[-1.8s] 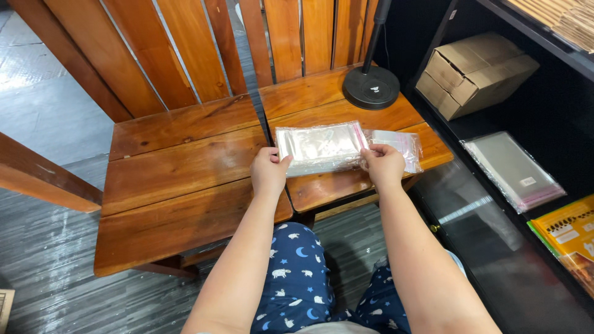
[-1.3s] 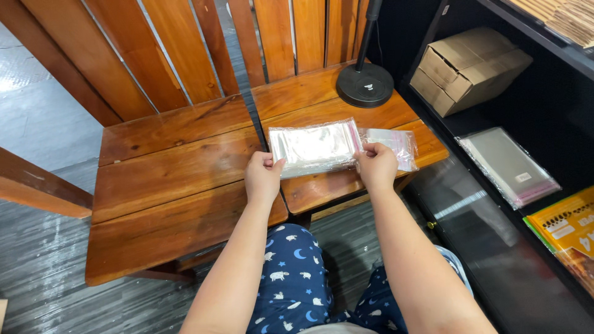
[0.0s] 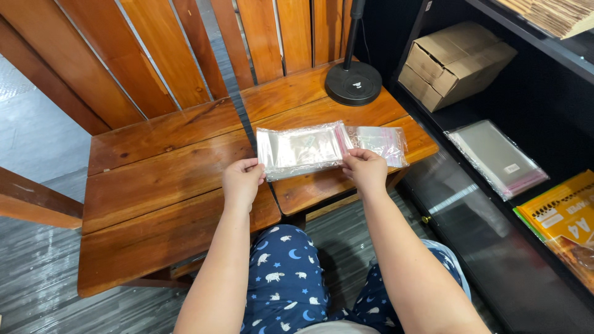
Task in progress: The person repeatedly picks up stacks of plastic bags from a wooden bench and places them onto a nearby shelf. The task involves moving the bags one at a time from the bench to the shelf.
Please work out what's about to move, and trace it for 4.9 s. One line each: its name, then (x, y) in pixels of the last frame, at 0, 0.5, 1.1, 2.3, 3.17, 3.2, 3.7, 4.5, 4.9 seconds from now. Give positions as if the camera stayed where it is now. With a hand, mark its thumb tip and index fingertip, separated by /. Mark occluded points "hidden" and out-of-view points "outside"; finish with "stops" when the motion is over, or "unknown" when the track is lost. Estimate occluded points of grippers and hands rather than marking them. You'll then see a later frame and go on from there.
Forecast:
clear plastic bag pack with pink strip: (303, 147) (306, 144) (379, 131) (508, 154) (503, 155) (503, 154) (505, 155) (509, 155) (502, 161)
left hand: (262, 166)/(256, 161) (267, 162)/(262, 156) (333, 138)/(328, 133) (462, 133)/(463, 130) (458, 134)/(456, 129) (458, 135)/(455, 130) (461, 141)/(452, 134) (464, 143)/(454, 130) (445, 146)/(446, 138)
right hand: (344, 155)/(348, 153) (351, 156)/(355, 152) (420, 154)/(424, 150) (520, 197)/(526, 188) (506, 195)/(511, 191) (506, 195)/(510, 191) (499, 197)/(510, 190) (496, 196)/(516, 188) (491, 179)/(508, 172)

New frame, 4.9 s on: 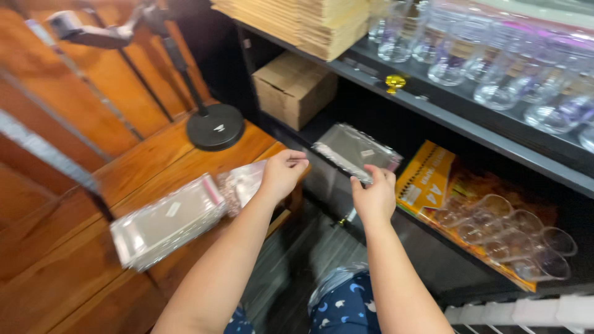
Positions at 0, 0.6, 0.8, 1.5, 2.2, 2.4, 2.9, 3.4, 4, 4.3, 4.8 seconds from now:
clear plastic bag pack with pink strip: (168, 217) (168, 217) (168, 217) (177, 214) (176, 214) (175, 214) (176, 216) (174, 217) (189, 205) (230, 185) (314, 162)
left hand: (305, 164)/(305, 156) (133, 231)/(130, 227) (117, 248)/(113, 245) (143, 249)/(132, 250) (139, 252)/(133, 251) (138, 253)/(132, 254) (139, 250)/(134, 249) (137, 255)/(127, 246) (150, 241)/(140, 230) (188, 214)/(181, 202) (272, 171)/(267, 161)
right hand: (351, 181)/(363, 169) (265, 192)/(267, 187) (243, 197)/(245, 190) (225, 202)/(235, 193) (228, 207)/(235, 197) (228, 208)/(235, 198) (229, 208)/(235, 197) (231, 200)/(234, 193) (245, 196)/(247, 190) (283, 187)/(285, 180) (357, 182)/(360, 176)

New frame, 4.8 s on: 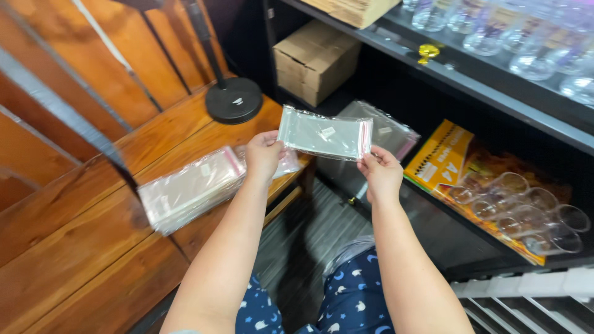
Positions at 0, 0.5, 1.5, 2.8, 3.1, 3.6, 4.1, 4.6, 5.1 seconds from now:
clear plastic bag pack with pink strip: (325, 134) (361, 135) (373, 129) (375, 131) stops
left hand: (282, 142)/(277, 133) (322, 128)/(319, 122) (336, 116)/(334, 112) (339, 139)/(341, 119) (341, 141)/(340, 117) (290, 156)/(283, 134) (185, 195)/(165, 183) (162, 207)/(151, 200) (157, 209)/(148, 211)
right hand: (367, 154)/(370, 148) (396, 161)/(401, 155) (390, 164)/(397, 151) (377, 169)/(397, 156) (377, 167)/(399, 151) (319, 157)/(330, 140) (241, 173)/(245, 154) (233, 177)/(241, 169) (236, 178)/(247, 164)

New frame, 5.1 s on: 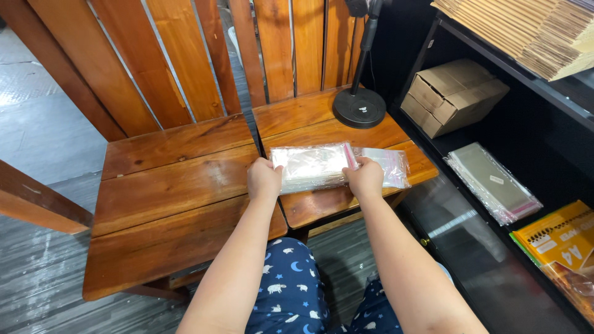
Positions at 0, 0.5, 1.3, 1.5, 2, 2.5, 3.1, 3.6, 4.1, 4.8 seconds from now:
clear plastic bag pack with pink strip: (313, 161) (314, 161) (332, 153) (355, 153) (429, 160) (479, 170) (509, 176) (501, 176) stops
left hand: (281, 169)/(272, 168) (281, 168)/(273, 164) (295, 161)/(290, 155) (313, 158)/(308, 152) (388, 158)/(383, 150) (432, 162)/(433, 149) (464, 152)/(471, 144) (455, 153)/(459, 148) (465, 150)/(464, 148) (460, 162)/(459, 158)
right hand: (343, 171)/(356, 163) (353, 170)/(357, 164) (373, 162)/(375, 158) (395, 162)/(397, 159) (468, 181)/(472, 178) (510, 201)/(515, 200) (516, 214)/(522, 210) (507, 214)/(514, 210) (501, 216)/(507, 213) (502, 215)/(508, 212)

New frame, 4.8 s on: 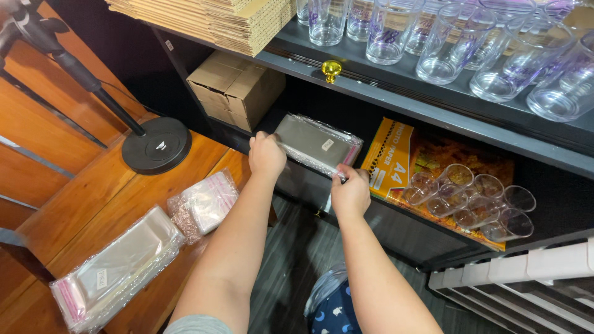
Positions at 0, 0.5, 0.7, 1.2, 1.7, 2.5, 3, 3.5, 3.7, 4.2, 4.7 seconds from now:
clear plastic bag pack with pink strip: (117, 266) (117, 266) (117, 266) (117, 266) (117, 266) (123, 260) (120, 262) (118, 264) (113, 269) (116, 269) (140, 234)
left hand: (278, 147)/(278, 141) (278, 149)/(277, 138) (279, 149)/(277, 139) (271, 156)/(262, 138) (137, 243)/(126, 232) (83, 310)/(73, 305) (81, 314)/(73, 310) (79, 314)/(71, 308) (70, 320)/(63, 310) (72, 317)/(65, 308) (98, 277)/(89, 268)
right hand: (334, 178)/(338, 169) (335, 174)/(340, 167) (336, 173)/(342, 168) (341, 169)/(358, 156) (272, 177)/(270, 173) (175, 229)/(186, 217) (179, 233)/(187, 221) (178, 236)/(187, 223) (172, 242)/(182, 229) (174, 243)/(184, 229) (205, 217)/(211, 203)

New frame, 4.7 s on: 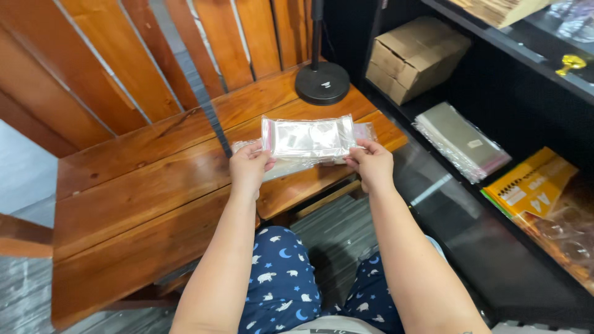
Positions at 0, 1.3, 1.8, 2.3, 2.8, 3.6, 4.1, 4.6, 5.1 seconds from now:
clear plastic bag pack with pink strip: (307, 136) (470, 129) (470, 134) (467, 137) stops
left hand: (268, 152)/(261, 144) (425, 111)/(424, 104) (429, 112)/(427, 106) (423, 119)/(422, 113) (421, 120)/(419, 116) (374, 120)/(371, 117) (248, 164)/(244, 161) (253, 175)/(242, 172) (252, 177)/(243, 174)
right hand: (351, 149)/(357, 142) (488, 168)/(499, 166) (487, 171)/(498, 169) (486, 173)/(495, 174) (486, 172)/(495, 174) (482, 164)/(489, 162) (358, 146)/(362, 141) (325, 158)/(331, 149) (323, 160)/(329, 155)

